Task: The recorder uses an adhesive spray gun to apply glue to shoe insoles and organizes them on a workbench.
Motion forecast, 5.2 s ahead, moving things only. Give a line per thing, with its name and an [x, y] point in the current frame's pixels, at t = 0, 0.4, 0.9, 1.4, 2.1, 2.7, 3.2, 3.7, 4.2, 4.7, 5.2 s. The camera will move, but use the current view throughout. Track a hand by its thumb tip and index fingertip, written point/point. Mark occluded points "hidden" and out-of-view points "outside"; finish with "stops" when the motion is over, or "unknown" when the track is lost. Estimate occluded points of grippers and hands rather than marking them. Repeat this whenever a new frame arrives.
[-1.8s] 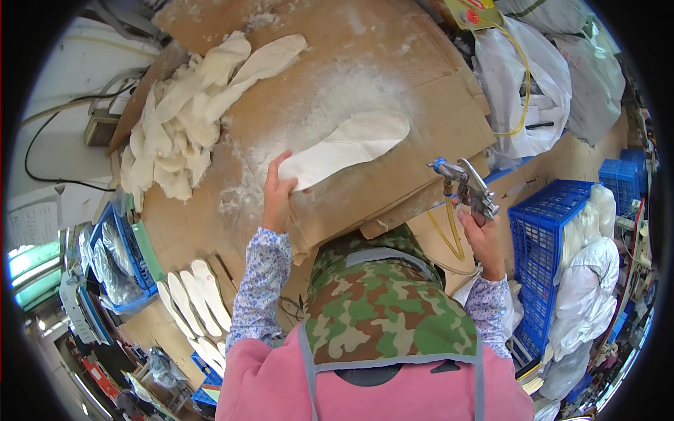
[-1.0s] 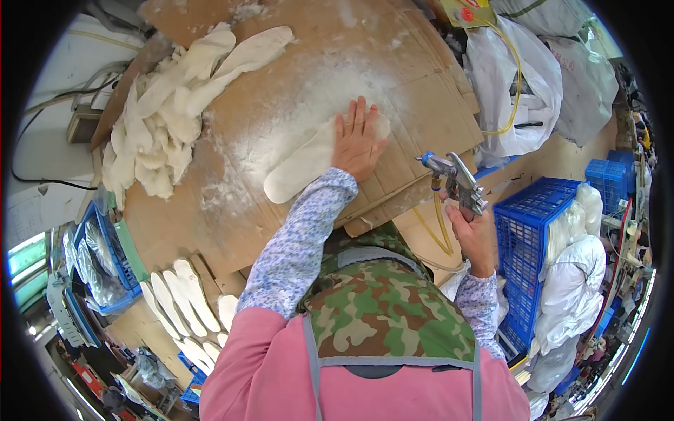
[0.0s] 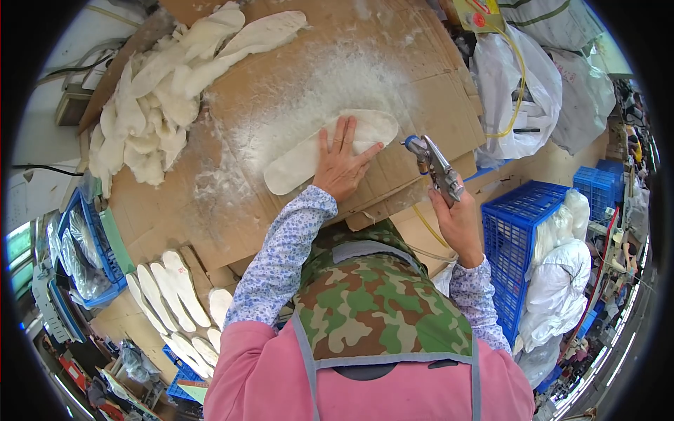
metal adhesive spray gun: [435, 165] [423, 172] [406, 171] [408, 168] [354, 191] [328, 193] [329, 195] [368, 176] [406, 161] [419, 169] [460, 148]
white fleece insole: [326, 147] [326, 147] [326, 147] [326, 147] [326, 147] [326, 147] [325, 148] [325, 147] [327, 148] [331, 146] [310, 156]
left hand: [363, 164]/[380, 145] [361, 166]/[378, 147] [343, 179]/[359, 156] [325, 181]/[342, 162] [279, 203]/[283, 194] [269, 191]/[258, 177] [272, 183]/[262, 172] [273, 186]/[267, 173] [271, 186]/[265, 173] [269, 184]/[263, 175] [244, 178]/[243, 175]
right hand: [433, 192]/[437, 180] [422, 199]/[426, 185] [410, 198]/[413, 184] [408, 196]/[410, 183] [366, 216]/[365, 199] [341, 220]/[339, 204] [342, 221]/[340, 205] [375, 203]/[376, 188] [405, 186]/[408, 174] [419, 194]/[423, 183] [451, 178]/[449, 172]

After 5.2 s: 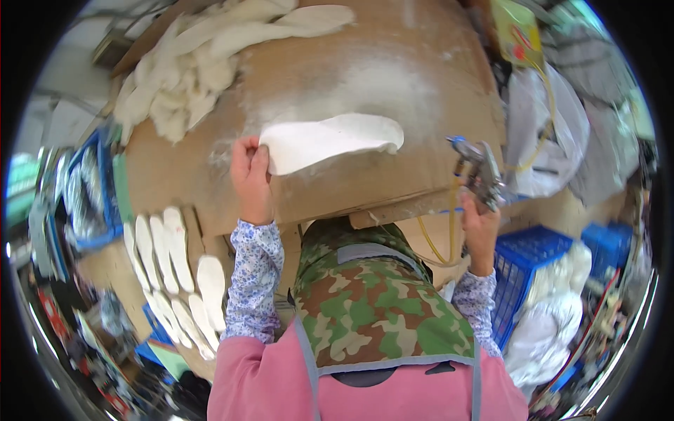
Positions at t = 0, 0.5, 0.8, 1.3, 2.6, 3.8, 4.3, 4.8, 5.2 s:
metal adhesive spray gun: [479, 171] [418, 164] [375, 177] [281, 224] [245, 241] [383, 158] [419, 173] [448, 194] [475, 193]
white fleece insole: [332, 139] [174, 264] [144, 357] [176, 370] [195, 354] [194, 361] [194, 361] hidden hidden
cream fleece insole: [300, 23] [300, 23] [300, 23] [300, 23] [300, 23] [300, 23] [300, 23] [301, 24] outside
left hand: [263, 148]/[263, 145] [154, 295]/[150, 283] [144, 383]/[139, 375] [175, 390]/[172, 386] [210, 383]/[211, 381] [183, 264]/[190, 262] [205, 80]/[206, 73] [262, 51]/[268, 38] outside
right hand: [463, 198]/[463, 191] [416, 191]/[412, 171] [381, 210]/[375, 185] [298, 249]/[299, 232] [233, 247]/[227, 233] [406, 197]/[398, 178] [409, 209]/[410, 187] [429, 222]/[438, 200] [459, 221]/[462, 202]

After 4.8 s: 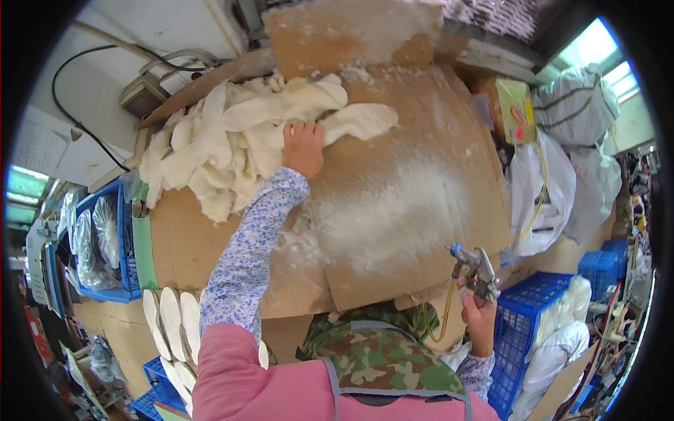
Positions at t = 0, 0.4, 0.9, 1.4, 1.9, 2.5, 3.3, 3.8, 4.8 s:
metal adhesive spray gun: [477, 273] [495, 267] [488, 273] [489, 238] [486, 227] [476, 230] [448, 236] [419, 250] [446, 239]
cream fleece insole: [351, 123] [435, 115] [421, 204] [408, 213] [402, 214] stops
left hand: [315, 146]/[321, 133] [418, 103]/[430, 92] [373, 231]/[389, 218] [416, 225]/[433, 208] [428, 231]/[443, 212] [419, 242]/[433, 218] [394, 255]/[403, 229] [368, 269]/[375, 243] [362, 270]/[368, 246]
right hand: [464, 296]/[469, 278] [485, 290]/[486, 276] [480, 294]/[479, 282] [478, 265]/[477, 258] [481, 247]/[484, 238] [473, 249]/[476, 241] [450, 256]/[453, 248] [424, 270]/[425, 259] [448, 258]/[450, 249]

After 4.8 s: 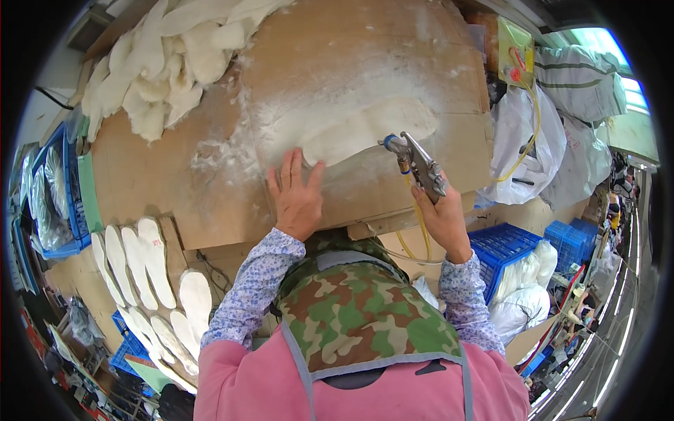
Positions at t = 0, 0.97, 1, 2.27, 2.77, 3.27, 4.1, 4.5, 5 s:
metal adhesive spray gun: [418, 164] [455, 144] [461, 142] [394, 202] [325, 223] [359, 206] [410, 181] [450, 204] [450, 223]
cream fleece insole: [366, 128] [366, 126] [369, 127] outside [186, 398] [202, 390] outside hidden hidden
left hand: [311, 192]/[319, 163] [300, 153]/[296, 138] [300, 153]/[296, 138] outside [197, 409]/[193, 405] [218, 398]/[215, 404] [140, 246]/[126, 230] [218, 61]/[224, 40] outside
right hand: [419, 188]/[422, 178] [449, 169]/[451, 158] [454, 166]/[456, 155] [393, 225]/[408, 227] [369, 263]/[360, 246] [209, 260]/[185, 255] [408, 211]/[403, 204] [440, 228]/[436, 216] [431, 246]/[442, 225]

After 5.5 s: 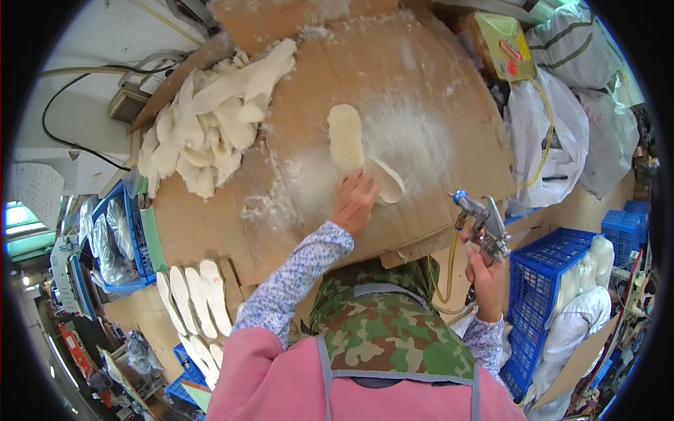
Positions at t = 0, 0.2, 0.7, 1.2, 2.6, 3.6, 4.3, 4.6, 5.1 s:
metal adhesive spray gun: [483, 224] [490, 220] [490, 218] [499, 224] [484, 215] [457, 202] [432, 203] [424, 206] [410, 208]
fleece insole with red marking: [356, 158] [348, 165] [356, 175] [345, 130] [358, 182] stops
left hand: [367, 195]/[375, 185] [345, 213]/[353, 195] [343, 150]/[349, 124] [332, 111]/[333, 96] [411, 192]/[421, 167] unknown
right hand: [472, 250]/[476, 230] [479, 245]/[481, 227] [481, 241]/[479, 226] [488, 245]/[487, 231] [471, 240]/[471, 224] [449, 224]/[453, 216] [428, 227]/[432, 220] [422, 231]/[427, 222] [408, 232]/[412, 221]

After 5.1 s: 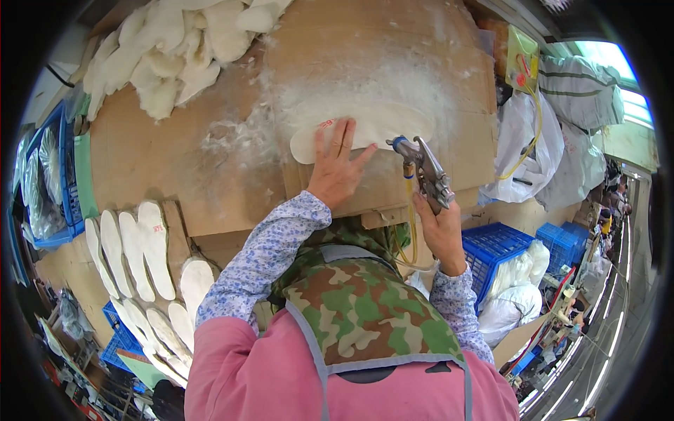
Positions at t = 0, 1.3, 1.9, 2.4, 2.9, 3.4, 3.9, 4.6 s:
metal adhesive spray gun: [423, 171] [352, 180] [363, 170] [423, 159] [485, 163] [495, 162] [400, 225] [344, 260]
fleece insole with red marking: [360, 126] [360, 126] [359, 131] [357, 133] [375, 128] [282, 354] [215, 418] [234, 375]
left hand: [358, 172]/[373, 146] [295, 191]/[309, 169] [293, 156]/[286, 134] [289, 153]/[285, 133] [319, 142]/[326, 116] [235, 391]/[205, 347] outside [239, 407]/[231, 403]
right hand: [417, 195]/[422, 185] [358, 206]/[361, 190] [362, 197]/[365, 183] [411, 185]/[416, 173] [473, 180]/[471, 174] [487, 190]/[481, 164] [399, 253]/[391, 225] [352, 282]/[345, 259]

